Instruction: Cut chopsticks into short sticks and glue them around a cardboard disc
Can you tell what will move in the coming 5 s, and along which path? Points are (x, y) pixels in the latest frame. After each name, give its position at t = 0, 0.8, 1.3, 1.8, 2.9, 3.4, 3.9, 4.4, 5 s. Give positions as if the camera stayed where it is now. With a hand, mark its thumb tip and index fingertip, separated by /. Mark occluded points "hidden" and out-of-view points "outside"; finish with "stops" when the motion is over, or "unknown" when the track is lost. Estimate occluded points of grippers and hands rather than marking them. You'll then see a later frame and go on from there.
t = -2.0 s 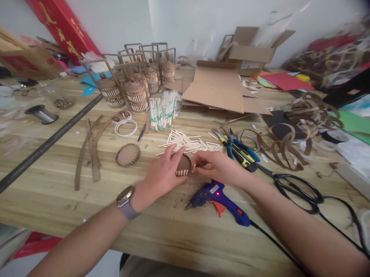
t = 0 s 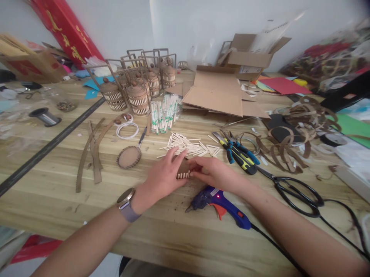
blue hot glue gun: (216, 197) (225, 184) (215, 138) hidden (225, 176) (222, 180) (220, 180) (220, 180) (230, 169)
right hand: (192, 172)/(189, 170) (235, 202)/(234, 196) (202, 148)/(206, 148) unknown

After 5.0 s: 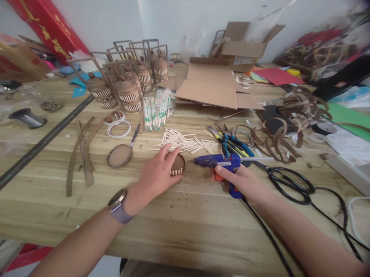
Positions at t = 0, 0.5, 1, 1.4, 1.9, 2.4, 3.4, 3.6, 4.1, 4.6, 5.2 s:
blue hot glue gun: (224, 164) (211, 187) (209, 189) (209, 189) (209, 189) (209, 189) (210, 185) (217, 176) (231, 156) (220, 174) (217, 175)
short wooden stick: hidden hidden (194, 149) (193, 156) (185, 170) (184, 170) (184, 170) (184, 170) hidden hidden hidden
right hand: (212, 169)/(212, 182) (210, 182)/(226, 191) (197, 152)/(195, 155) (193, 157)/(191, 158) (187, 171)/(187, 172) (186, 171)/(186, 172) (223, 199)/(222, 194) (225, 190)/(224, 183) (221, 169)/(220, 172) (210, 179)/(207, 178) (208, 180)/(202, 175)

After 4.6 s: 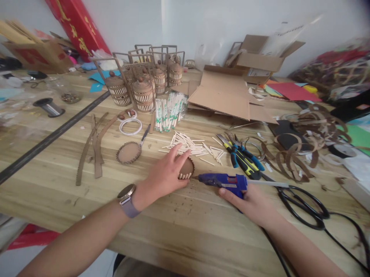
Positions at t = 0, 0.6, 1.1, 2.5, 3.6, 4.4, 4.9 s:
blue hot glue gun: (229, 183) (225, 184) (225, 184) (218, 201) stops
short wooden stick: hidden hidden hidden hidden (198, 172) (191, 176) (191, 176)
right hand: (218, 188)/(214, 186) (215, 188)/(208, 183) (215, 188)/(208, 183) (218, 181)/(229, 187) (200, 172)/(200, 173) (195, 175)/(195, 178) (194, 175)/(194, 177)

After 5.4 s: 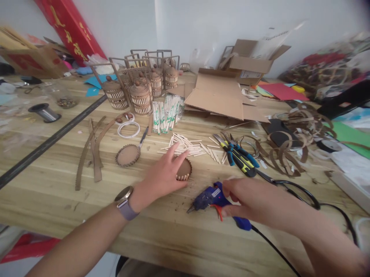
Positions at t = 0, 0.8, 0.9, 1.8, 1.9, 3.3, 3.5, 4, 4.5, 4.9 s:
blue hot glue gun: (216, 197) (242, 172) (234, 167) (222, 184) (222, 184) (229, 179) (217, 194) (212, 195) stops
short wooden stick: hidden hidden hidden hidden hidden hidden hidden hidden (202, 147) (196, 167)
right hand: (222, 208)/(227, 204) (234, 183)/(232, 184) (225, 178)/(223, 180) (213, 189)/(213, 192) (213, 189)/(213, 192) (221, 183)/(221, 198) (213, 197)/(223, 220) (212, 155)/(212, 158) (205, 147)/(204, 149) (197, 171)/(196, 169)

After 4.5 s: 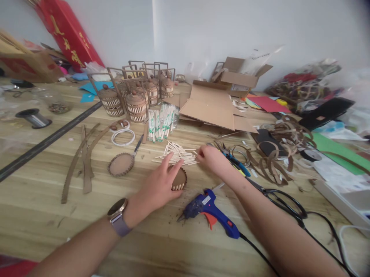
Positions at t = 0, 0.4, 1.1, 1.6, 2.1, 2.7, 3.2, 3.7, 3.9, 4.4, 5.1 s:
blue hot glue gun: (206, 205) (206, 205) (206, 205) (206, 205) (206, 205) (217, 204) (224, 180) (216, 192) stops
short wooden stick: (197, 155) (190, 176) (185, 184) (184, 185) (183, 184) hidden hidden hidden hidden hidden hidden
right hand: (199, 155)/(199, 157) (191, 180)/(190, 179) (188, 186)/(187, 188) (186, 185)/(188, 188) (197, 185)/(201, 185) (231, 221)/(232, 213) (211, 193)/(212, 195) (208, 199)/(204, 197) (207, 199)/(205, 201) stops

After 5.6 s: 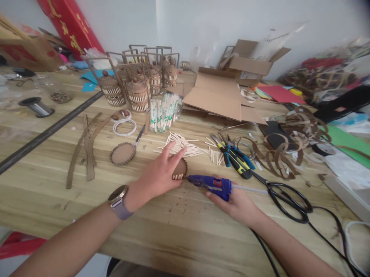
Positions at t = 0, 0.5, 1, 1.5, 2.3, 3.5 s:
blue hot glue gun: (216, 185) (212, 198) (209, 198) stops
short wooden stick: hidden hidden hidden (201, 155) (184, 175) (185, 176)
right hand: (207, 190)/(205, 190) (209, 204)/(217, 221) (217, 156)/(218, 159) (202, 154)/(203, 155) (188, 176)/(186, 177) (189, 175)/(186, 176)

